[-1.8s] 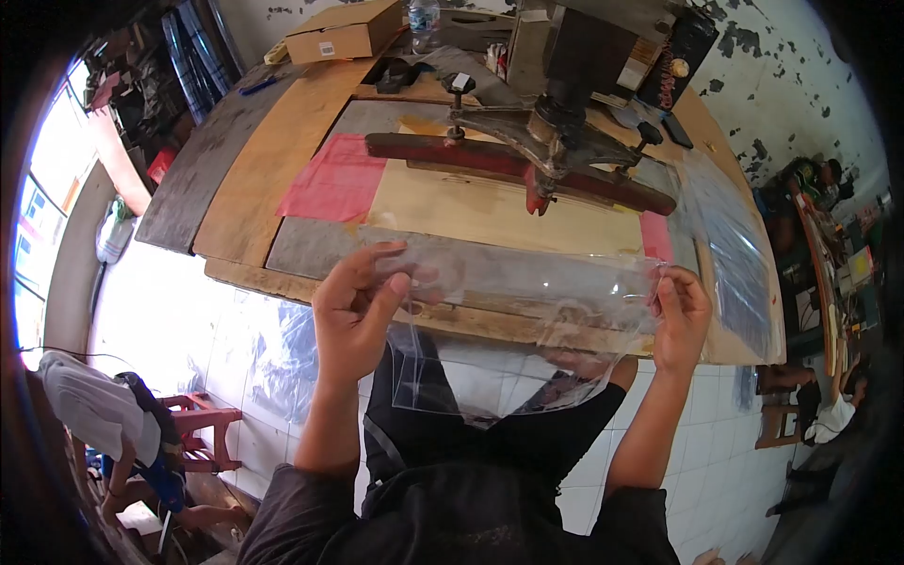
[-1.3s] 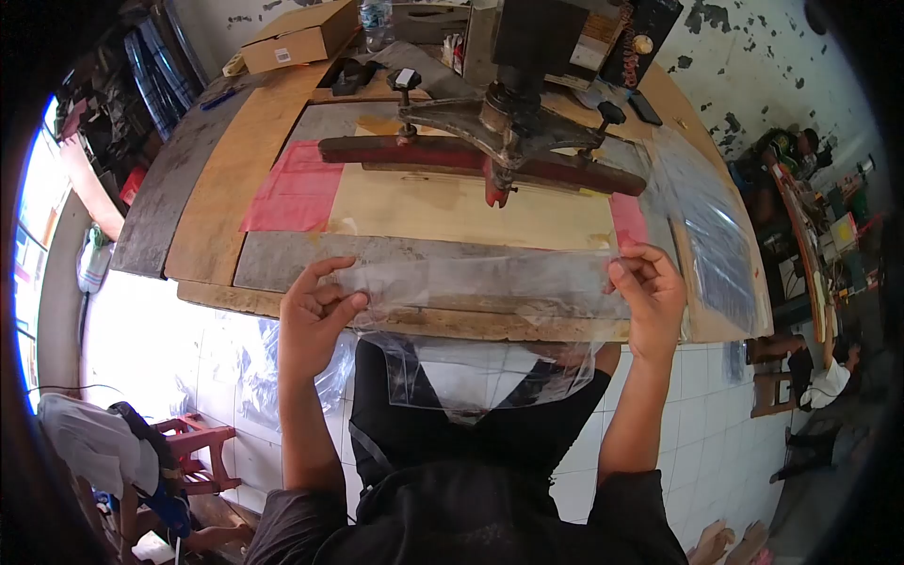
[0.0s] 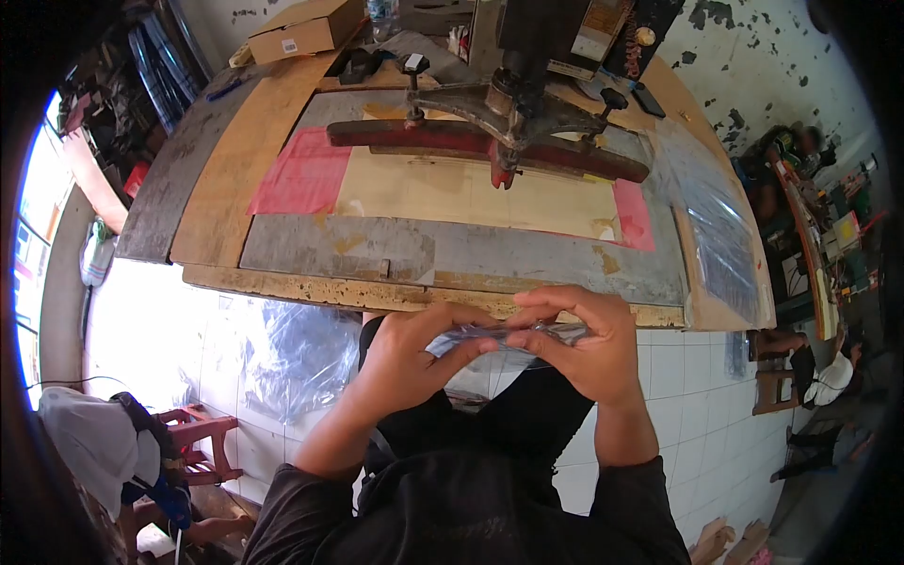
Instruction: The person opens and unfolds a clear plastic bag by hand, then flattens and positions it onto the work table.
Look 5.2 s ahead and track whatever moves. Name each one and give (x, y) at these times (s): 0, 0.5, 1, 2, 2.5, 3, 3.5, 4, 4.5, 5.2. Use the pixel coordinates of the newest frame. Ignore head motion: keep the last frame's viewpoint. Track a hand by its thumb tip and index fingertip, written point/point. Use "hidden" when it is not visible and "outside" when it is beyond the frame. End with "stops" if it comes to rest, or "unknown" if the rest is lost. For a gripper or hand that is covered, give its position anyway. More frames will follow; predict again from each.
clear plastic bag: (501, 346) (501, 357) (497, 357) (482, 346) (483, 339) (487, 346) (504, 335) (509, 308) (505, 297) (505, 290)
left hand: (494, 347)/(483, 320) (481, 348)/(472, 335) (468, 343)/(457, 332) (403, 272)/(403, 277) (381, 273)/(381, 276) (387, 285)/(386, 295) (448, 243)/(434, 235) (473, 287)/(478, 246) (502, 303)/(496, 251) (490, 302)/(458, 243)
right hand: (513, 339)/(517, 298) (520, 340)/(535, 303) (527, 324)/(528, 295) (563, 308)/(567, 298) (567, 304)/(571, 284) (588, 286)/(576, 287) (582, 247)/(584, 245) (566, 286)/(558, 258) (510, 299)/(512, 252) (559, 283)/(566, 253)

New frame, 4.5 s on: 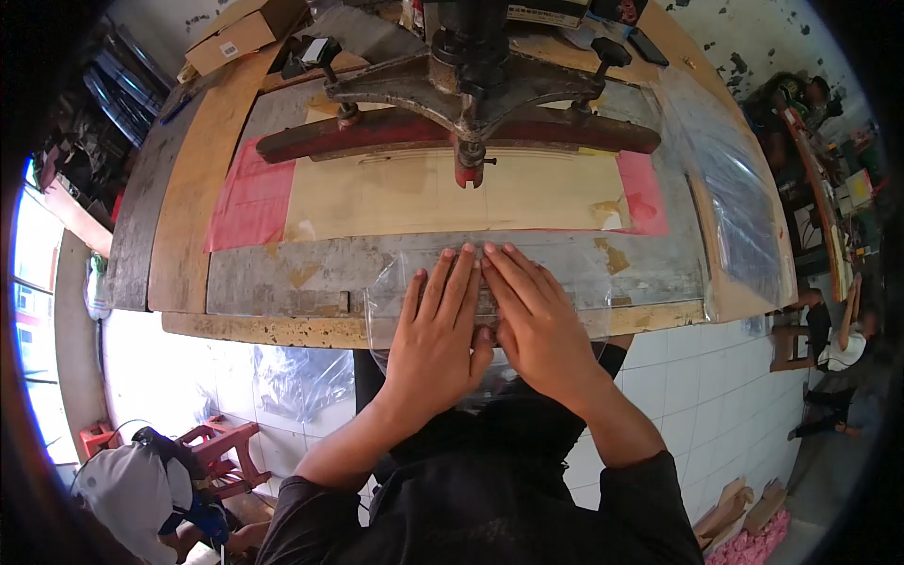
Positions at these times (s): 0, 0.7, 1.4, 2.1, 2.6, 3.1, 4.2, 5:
clear plastic bag: (487, 322) (487, 313) (484, 318) (491, 316) (488, 317) (493, 328) (495, 353) (485, 322)
left hand: (484, 329)/(472, 266) (470, 329)/(423, 263) stops
right hand: (494, 322)/(491, 265) (554, 296)/(560, 257) (509, 306)/(500, 257) (564, 304)/(569, 253) (560, 305)/(570, 255) (553, 318)/(570, 262) (596, 267)/(598, 241) (493, 322)/(499, 259)

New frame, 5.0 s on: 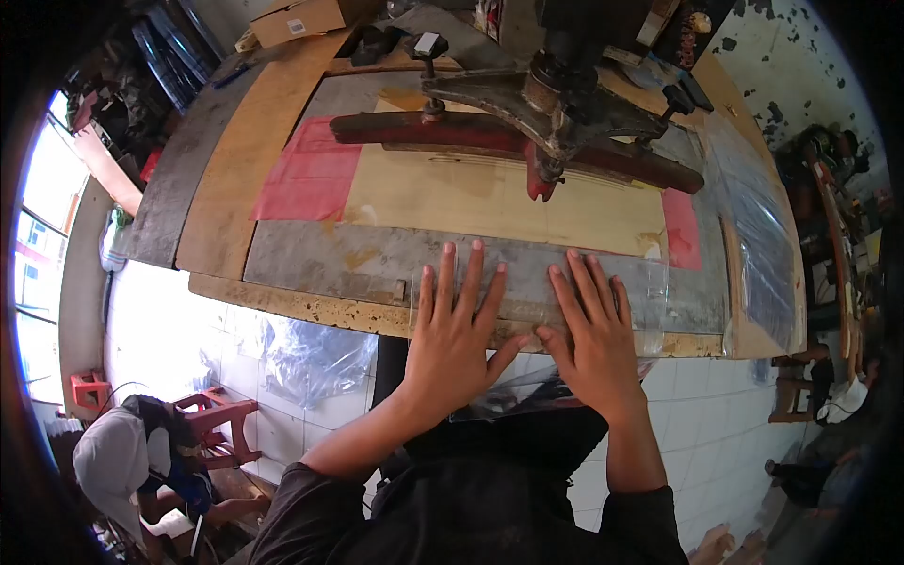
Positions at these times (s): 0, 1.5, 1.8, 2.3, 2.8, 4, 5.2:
clear plastic bag: (534, 328) (544, 314) (544, 315) (542, 318) (541, 319) (551, 333) (544, 434)
left hand: (522, 337)/(498, 269) (522, 329)/(499, 260) (521, 329)/(499, 260) (530, 337)/(526, 272) (514, 327)/(522, 274) (457, 299)/(461, 246) (399, 551)/(430, 529)
right hand: (541, 330)/(555, 271) (592, 324)/(615, 268) (597, 324)/(628, 268) (584, 327)/(604, 274) (575, 334)/(579, 290) (629, 322)/(645, 272) (679, 468)/(703, 477)

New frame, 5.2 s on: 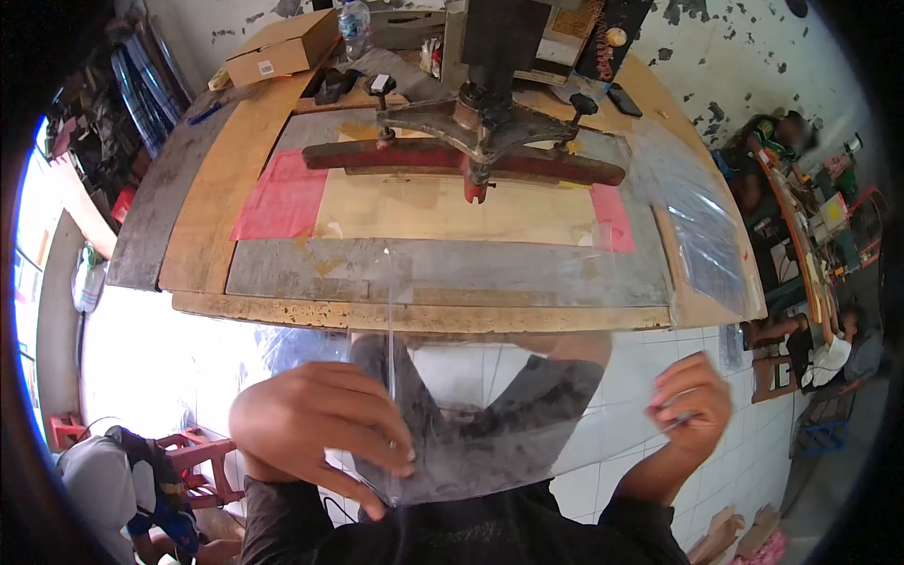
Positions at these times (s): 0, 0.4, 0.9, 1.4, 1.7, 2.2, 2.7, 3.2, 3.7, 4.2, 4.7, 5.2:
clear plastic bag: (494, 374) (490, 361) (487, 328) (485, 312) (485, 310) (494, 305) (492, 303) (493, 306) stops
left hand: (379, 503)/(403, 467) (455, 357)/(445, 294) (477, 344)/(459, 282) (473, 343)/(460, 281) (487, 344)/(469, 280) (532, 347)/(521, 285) (532, 346)/(518, 287) (512, 338)/(508, 281) unknown
right hand: (639, 409)/(665, 410) (578, 452)/(570, 418) (526, 330)/(542, 275) (532, 321)/(550, 269) (532, 320)/(549, 270) (532, 319)/(544, 270) (541, 312)/(564, 263) (531, 313)/(527, 270) (526, 311)/(526, 268) (522, 298)/(531, 289) (549, 299)/(558, 293) (578, 296)/(589, 293)

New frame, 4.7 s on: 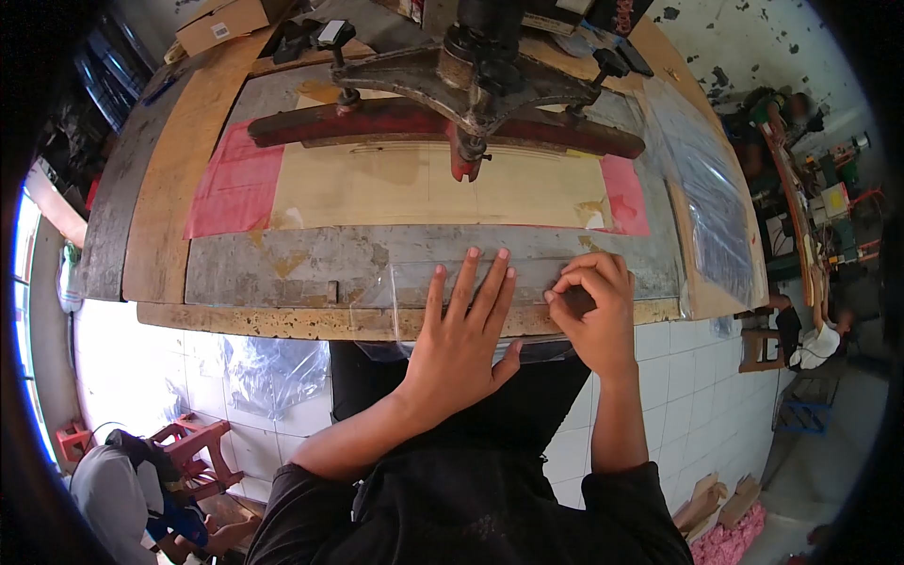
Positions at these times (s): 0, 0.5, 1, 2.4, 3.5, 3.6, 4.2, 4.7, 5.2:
left hand: (514, 344)/(505, 276) (513, 342)/(507, 277) (522, 344)/(532, 289) (447, 346)/(436, 289) (481, 346)/(434, 277) (480, 349)/(433, 279) (482, 347)/(435, 278) (474, 344)/(439, 277) (472, 339)/(434, 275)
right hand: (552, 297)/(564, 293) (586, 292)/(599, 290) (599, 292)/(610, 286) (612, 290)/(605, 272) (621, 276)/(615, 267) stops

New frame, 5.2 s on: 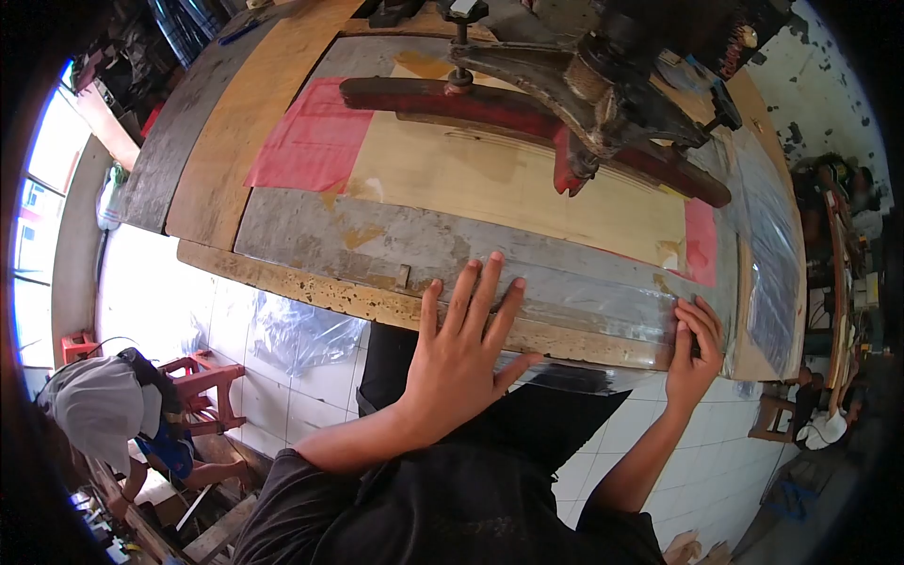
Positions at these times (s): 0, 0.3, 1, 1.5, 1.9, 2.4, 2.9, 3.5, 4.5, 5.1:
clear plastic bag: (562, 329) (562, 329) (567, 335) (575, 340) (580, 352) (509, 429) (501, 421) (480, 343) (492, 316) (495, 315)
left hand: (536, 355)/(514, 283) (535, 360)/(512, 285) (528, 357)/(514, 287) (490, 324)/(490, 267) (466, 335)/(457, 289) (479, 405)/(458, 385) (395, 382)/(384, 369) (367, 244)/(371, 221) (378, 281)/(380, 249) (383, 280)/(384, 259)
right hand: (683, 320)/(679, 308) (683, 321)/(679, 310) (677, 325)/(683, 310) (679, 321)/(694, 302) (710, 332)/(721, 310) (587, 412)/(637, 343) (666, 348)/(653, 334) (619, 282)/(621, 269) (658, 273)/(659, 264) (658, 274)/(658, 265)

